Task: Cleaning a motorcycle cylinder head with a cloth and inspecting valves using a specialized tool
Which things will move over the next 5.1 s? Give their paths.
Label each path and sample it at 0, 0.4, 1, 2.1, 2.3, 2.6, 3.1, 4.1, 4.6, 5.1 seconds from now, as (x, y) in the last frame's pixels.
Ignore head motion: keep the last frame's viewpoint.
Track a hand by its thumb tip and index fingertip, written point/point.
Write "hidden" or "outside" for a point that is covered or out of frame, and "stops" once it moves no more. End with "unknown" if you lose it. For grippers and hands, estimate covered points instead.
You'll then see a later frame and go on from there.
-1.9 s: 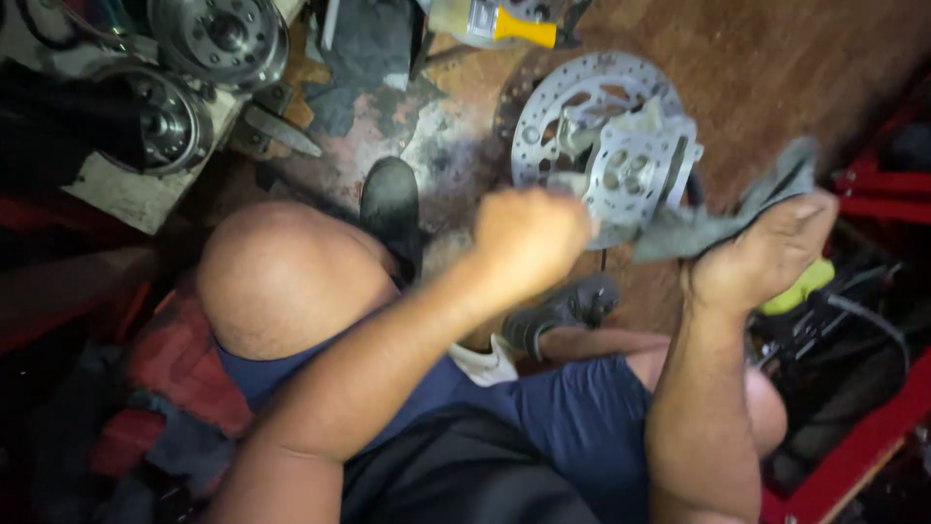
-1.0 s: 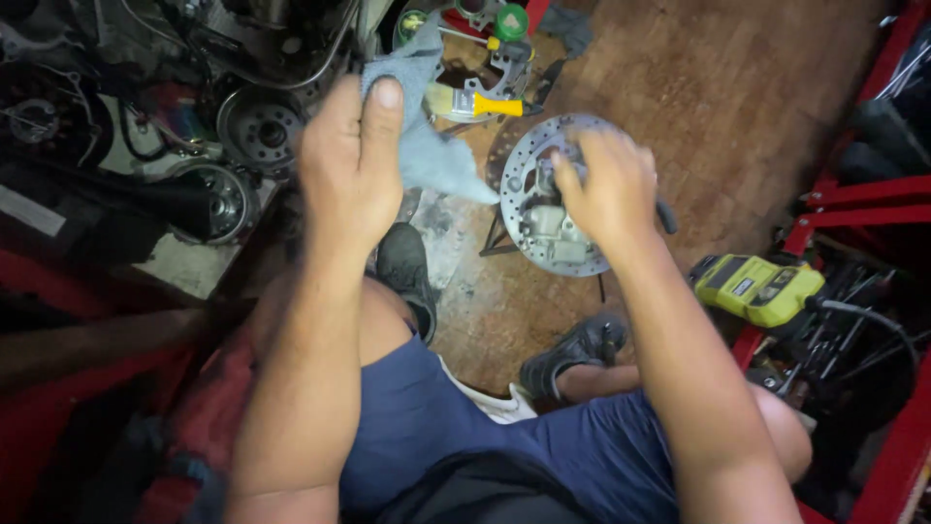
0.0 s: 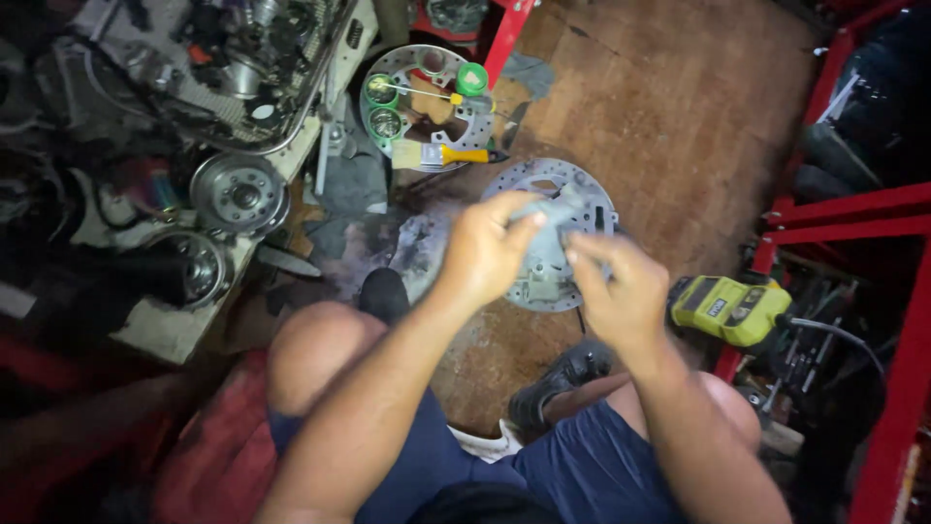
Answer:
blue-grey cloth: (550, 233) (599, 276) (678, 335) (649, 332) (647, 333) (647, 331) (641, 320) (637, 310) (628, 264) (349, 271)
metal engine valve: hidden (635, 298) (699, 340) (719, 356) (722, 357) (718, 354) (701, 350) (688, 349) (717, 316) (739, 292)
left hand: (541, 212)/(542, 195) (610, 251)/(608, 242) (696, 302)/(694, 330) (654, 308)/(670, 300) (652, 309)/(668, 304) (652, 306)/(667, 299) (645, 303)/(657, 289) (637, 293)/(648, 292) (611, 247)/(595, 255) (353, 271)/(339, 268)
right hand: (572, 248)/(572, 238) (627, 297)/(633, 292) (708, 360)/(705, 346) (725, 370)/(714, 358) (728, 373)/(715, 360) (723, 368)/(712, 359) (714, 369)/(697, 367) (704, 375)/(683, 371) (719, 342)/(707, 333) (740, 314)/(757, 299)

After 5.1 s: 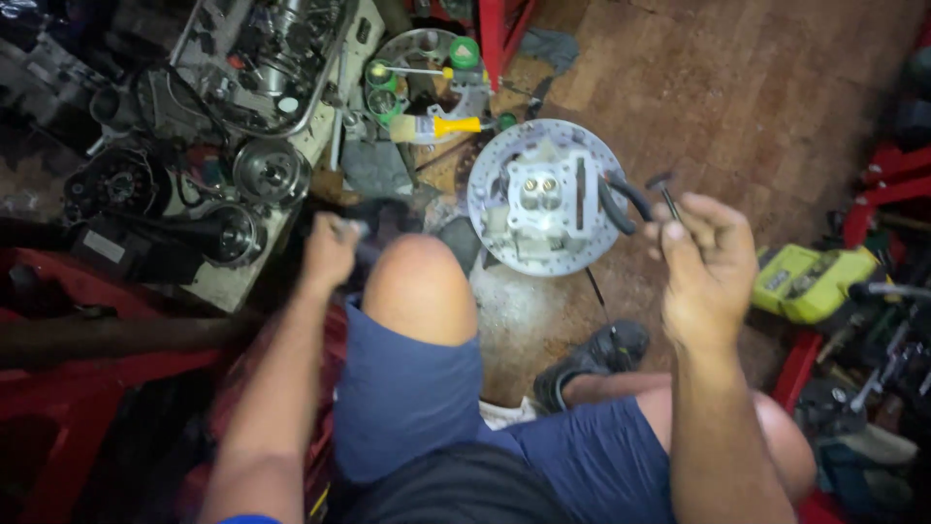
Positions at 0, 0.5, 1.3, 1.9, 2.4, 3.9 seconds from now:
metal engine valve: (669, 201) (605, 184) (493, 59) (452, 42) hidden hidden
yellow and black screwdriver: (428, 64) (428, 64) (428, 64) (403, 63) (421, 74) (450, 23)
left hand: (353, 228)/(342, 226) (411, 235)/(408, 235) (475, 87)/(480, 78) (429, 55)/(441, 55) (417, 57)/(430, 53) (433, 68)/(442, 66)
right hand: (672, 225)/(690, 207) (612, 203)/(617, 184) (454, 64)/(454, 43) (423, 76)/(417, 70) (426, 79)/(430, 72) (450, 28)/(443, 22)

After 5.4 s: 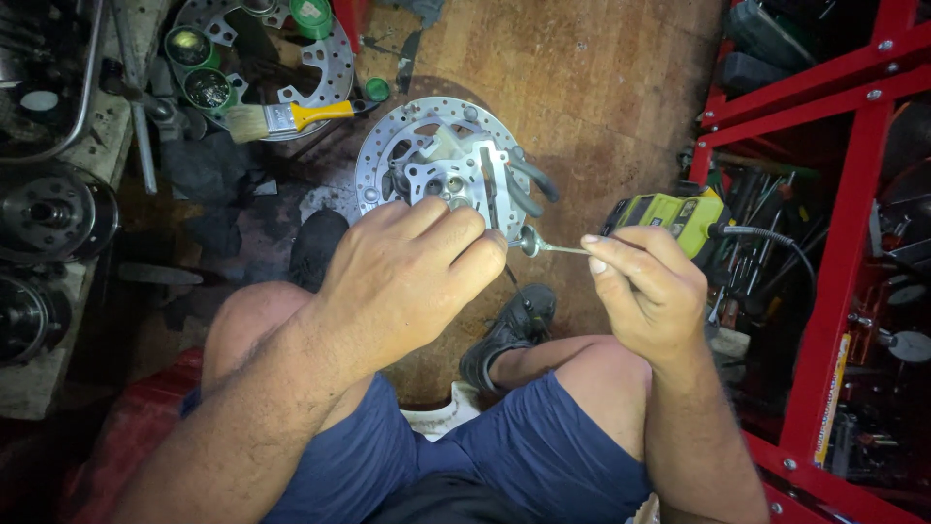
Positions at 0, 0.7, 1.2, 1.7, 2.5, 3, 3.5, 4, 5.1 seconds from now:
metal engine valve: (524, 242) (528, 251) (531, 257) (539, 261) (539, 264) (541, 263) stops
left hand: (489, 241)/(476, 258) (495, 243)/(495, 255) (505, 247)/(502, 262) (510, 245)/(508, 262) (512, 251)/(503, 275) (511, 244)/(500, 277) (519, 243)/(506, 269) (512, 234)/(501, 266) (503, 233)/(486, 275)

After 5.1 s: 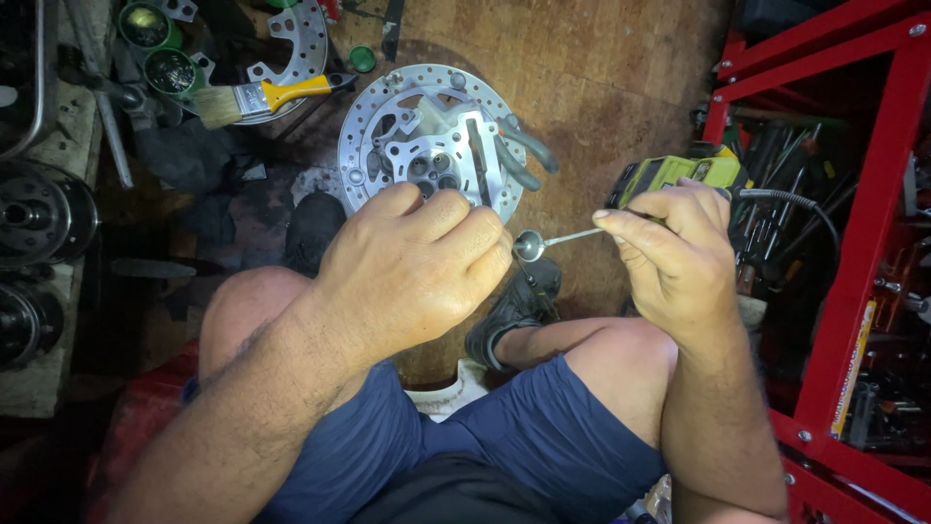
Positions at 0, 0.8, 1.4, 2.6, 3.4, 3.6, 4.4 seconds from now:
left hand: (486, 221)/(470, 268) (484, 221)/(469, 270) (481, 220)/(471, 268) (476, 218)/(469, 264) (484, 222)/(472, 267) (478, 220)/(471, 264) (511, 229)/(467, 258)
right hand: (614, 228)/(602, 218) (611, 235)/(596, 221) (621, 230)/(604, 219) (616, 221)/(600, 215) (620, 211)/(597, 211) (619, 208)/(596, 213) (628, 220)/(606, 214)

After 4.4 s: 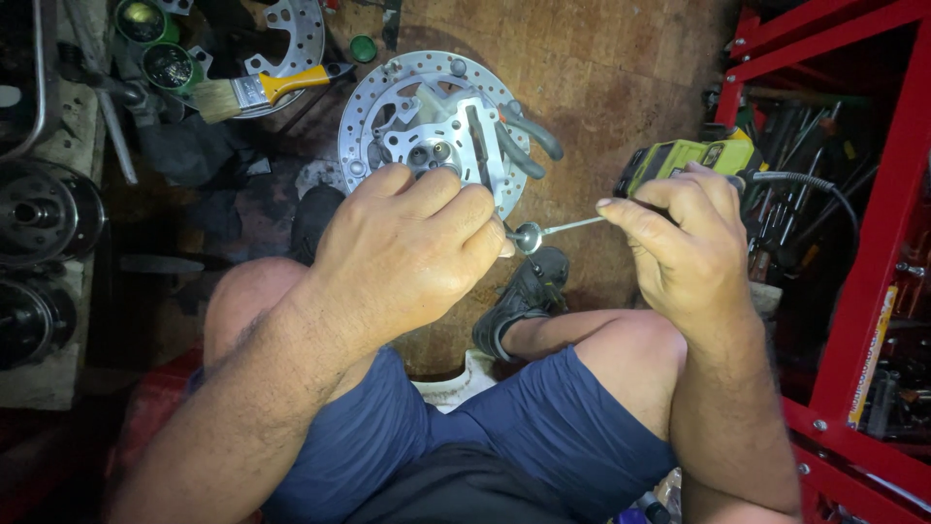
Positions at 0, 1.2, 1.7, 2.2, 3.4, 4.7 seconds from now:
left hand: (504, 222)/(459, 252) (514, 232)/(456, 252) (517, 234)/(458, 251) (515, 236)/(454, 247) (511, 234)/(450, 248) (399, 264)/(403, 263)
right hand: (628, 210)/(605, 204) (626, 210)/(604, 208) (627, 209)/(606, 205) (622, 212)/(602, 209) (625, 210)/(605, 211) (304, 52)/(305, 54)

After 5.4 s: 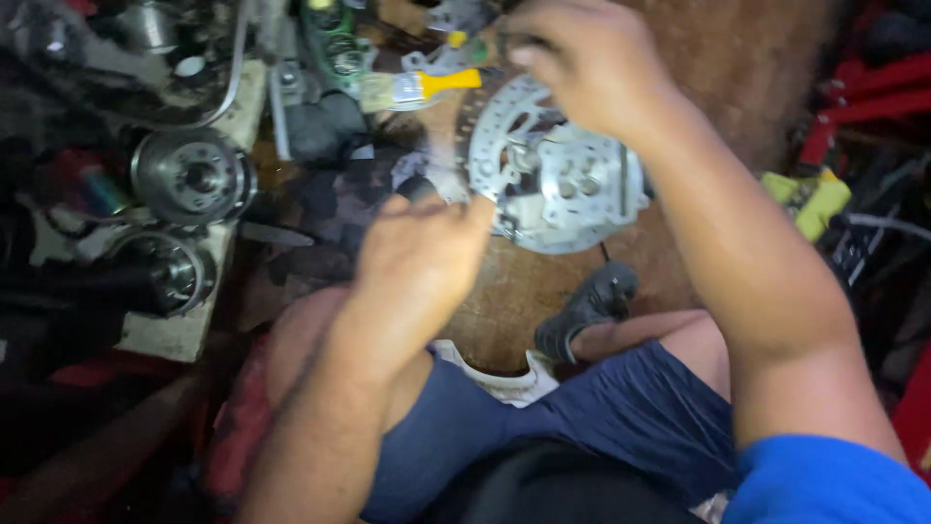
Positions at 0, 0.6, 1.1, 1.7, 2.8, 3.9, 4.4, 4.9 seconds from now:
metal engine valve: hidden hidden (677, 158) (609, 165) (596, 183) hidden hidden hidden
aluminium cylinder head: (577, 178) (577, 178) (577, 178) (577, 130) (577, 181) (547, 174) (543, 180) (562, 201)
short black rubber hose: (521, 42) (675, 217) hidden hidden (696, 172) hidden (686, 242) (687, 228)
left hand: (473, 243)/(475, 225) (639, 172)/(625, 161) (645, 171)/(625, 163) (574, 96)/(565, 87) (577, 237)/(585, 164) (560, 217)/(590, 179) (595, 195)/(589, 148) (618, 218)/(624, 182)
right hand: (514, 58)/(509, 31) (671, 225)/(708, 165) (665, 168)/(704, 133) (597, 175)/(620, 168) (681, 184)/(700, 159) (640, 219)/(633, 216) (675, 238)/(676, 227) (695, 231)/(687, 234)

